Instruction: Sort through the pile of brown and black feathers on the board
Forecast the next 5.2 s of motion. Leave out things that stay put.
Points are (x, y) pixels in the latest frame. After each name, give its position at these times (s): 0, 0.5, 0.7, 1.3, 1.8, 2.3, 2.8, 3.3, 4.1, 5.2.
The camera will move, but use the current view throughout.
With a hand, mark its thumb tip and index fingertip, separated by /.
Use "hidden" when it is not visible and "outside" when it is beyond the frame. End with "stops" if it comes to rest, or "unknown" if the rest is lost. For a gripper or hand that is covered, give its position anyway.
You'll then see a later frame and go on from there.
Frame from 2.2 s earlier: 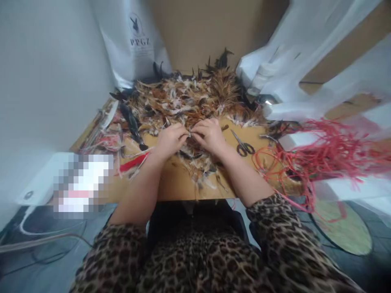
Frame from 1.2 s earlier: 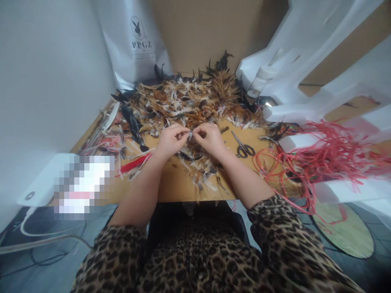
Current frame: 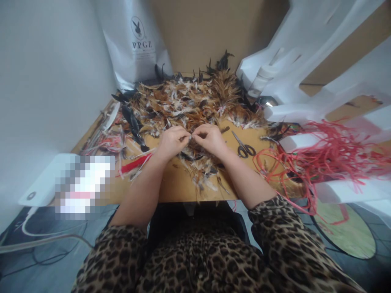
left hand: (188, 137)/(191, 138) (189, 137)/(191, 138) (189, 136)/(191, 137) (188, 137)/(190, 138) (188, 137)/(191, 138) (187, 136)/(190, 133) (188, 137)/(191, 137) (187, 136)/(189, 136) (186, 136)/(189, 137) (196, 139)/(193, 140)
right hand: (194, 136)/(193, 138) (195, 135)/(194, 136) (195, 135)/(193, 135) (193, 137)/(193, 138) (195, 136)/(194, 139) (196, 135)/(195, 137) (194, 136)/(194, 138) (195, 134)/(194, 134) (200, 128)/(200, 129) (195, 128)/(197, 130)

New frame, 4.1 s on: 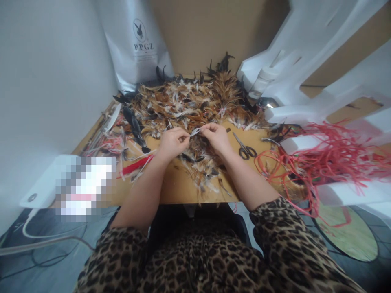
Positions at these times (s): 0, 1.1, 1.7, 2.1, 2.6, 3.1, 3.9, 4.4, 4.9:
small white feather: (194, 133) (196, 134) (196, 143) (191, 142) (156, 118) (156, 117) (158, 118) hidden hidden
left hand: (187, 138)/(190, 139) (197, 141)/(194, 141) (187, 136)/(188, 133) (189, 145)/(190, 147) (158, 117)/(160, 122) (157, 115)/(160, 121) (160, 115)/(162, 121) (180, 126)/(179, 130) (176, 124)/(174, 126)
right hand: (201, 130)/(201, 131) (197, 130)/(198, 132) (203, 132)/(203, 133) (197, 133)/(198, 134) (194, 164)/(193, 163) (175, 162)/(173, 163) (181, 137)/(183, 138) (182, 136)/(185, 135) (188, 139)/(187, 136)

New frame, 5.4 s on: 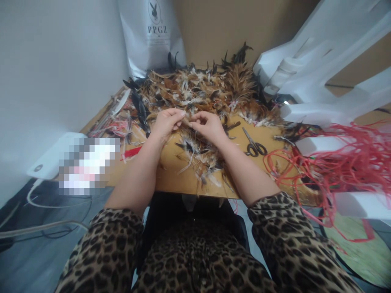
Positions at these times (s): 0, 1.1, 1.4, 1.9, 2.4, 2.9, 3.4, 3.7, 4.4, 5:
tan feather: (186, 121) (183, 105) (184, 108) (183, 105) (191, 110) (193, 116) (189, 113) (179, 105) (164, 96) (158, 96)
left hand: (187, 113)/(184, 117) (185, 114)/(182, 116) (187, 116)/(185, 117) (186, 114)/(185, 116) (191, 119)/(188, 119) (193, 127)/(192, 127) (189, 120)/(186, 121) (184, 113)/(181, 115) (172, 104)/(168, 107) (166, 101)/(162, 105)
right hand: (190, 124)/(192, 121) (201, 116)/(203, 118) (196, 121)/(196, 122) (198, 115)/(200, 116) (194, 125)/(193, 127) (196, 125)/(194, 127) (197, 121)/(197, 120) (205, 111)/(207, 110) (191, 129)/(189, 128) (190, 131)/(187, 132)

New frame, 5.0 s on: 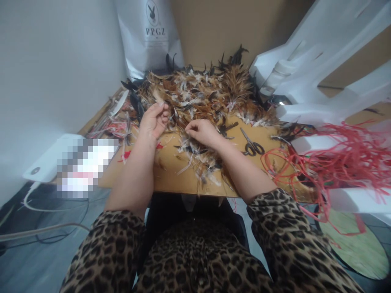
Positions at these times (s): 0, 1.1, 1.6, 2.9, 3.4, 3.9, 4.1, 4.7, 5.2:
tan feather: (158, 97) (156, 98) (176, 104) (189, 112) (193, 113) (196, 118) (197, 121) (188, 113) (188, 114)
glossy black feather: hidden hidden hidden (203, 122) (208, 114) (212, 105) (211, 106) (193, 101) (193, 100)
left hand: (165, 102)/(161, 106) (165, 105)/(160, 108) (180, 114)/(177, 115) (192, 123)/(189, 123) (198, 123)/(194, 124) (199, 129)/(197, 130) (200, 131)/(198, 131) (196, 123)/(193, 125) (196, 123)/(193, 125)
right hand: (189, 131)/(186, 132) (193, 145)/(189, 144) (221, 131)/(218, 129) (219, 126)/(213, 124) (201, 121)/(202, 124) (202, 122)/(205, 126) (201, 124)/(203, 127) (214, 132)/(215, 134) (207, 130)/(208, 132)

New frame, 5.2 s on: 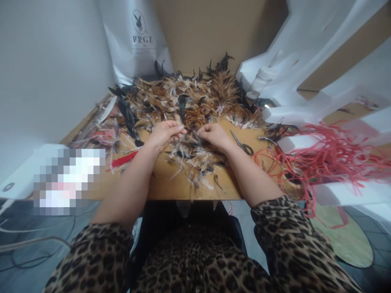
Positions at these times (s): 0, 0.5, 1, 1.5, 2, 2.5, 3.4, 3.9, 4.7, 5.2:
tan feather: (178, 119) (182, 122) (184, 123) (176, 115) (175, 115) (177, 117) (180, 119) (187, 125) (185, 126) (188, 130)
glossy black feather: (182, 106) (187, 108) (190, 111) (182, 100) (182, 102) (183, 105) (185, 106) (200, 112) (193, 119) (197, 121)
dark feather with grey fluff: hidden hidden hidden hidden (189, 144) (203, 128) (198, 124) stops
left hand: (185, 127)/(183, 129) (189, 131)/(186, 132) (190, 132)/(188, 133) (184, 124)/(182, 127) (183, 125)/(181, 127) (183, 127)/(183, 128) (186, 129)/(186, 129) (193, 135)/(188, 136) (189, 136)/(188, 137) (190, 139)/(189, 138)
right hand: (198, 134)/(198, 136) (193, 125)/(196, 128) (190, 126)/(191, 128) (205, 135)/(205, 135) (193, 145)/(193, 142) (208, 118)/(212, 122) (205, 116)/(208, 122) (202, 119)/(205, 123) stops

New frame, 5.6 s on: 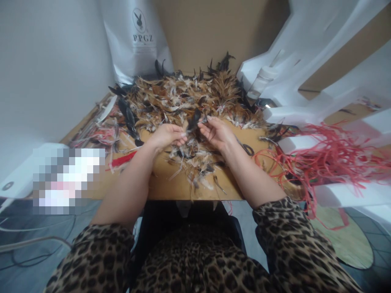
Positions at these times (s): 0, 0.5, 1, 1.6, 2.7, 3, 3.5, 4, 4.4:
tan feather: (185, 125) (183, 121) (187, 124) (188, 123) (173, 117) (176, 118) (172, 116) (168, 113) (174, 117)
glossy black feather: (194, 120) (192, 109) (196, 112) (200, 111) (174, 104) (178, 105) (174, 102) (167, 100) (178, 105)
dark feather with grey fluff: (203, 121) (196, 124) (194, 123) (195, 118) (182, 112) (183, 114) (180, 111) (176, 107) (182, 111)
fluffy grey feather: hidden hidden hidden hidden (195, 126) (192, 125) (191, 124) (198, 115) (190, 123)
left hand: (188, 135)/(186, 137) (189, 131)/(188, 132) (191, 134)/(189, 135) (192, 134)/(190, 136) (183, 124)/(183, 126) (185, 126)/(185, 127) (182, 123)/(181, 124) (178, 120)/(178, 120) (184, 126)/(181, 127)
right hand: (206, 117)/(210, 119) (199, 118)/(203, 124) (195, 121)/(198, 127) (190, 128)/(197, 133) (197, 126)/(200, 125) (194, 129)/(195, 128) (192, 130)/(193, 132) (197, 124)/(197, 125) (194, 124)/(194, 126)

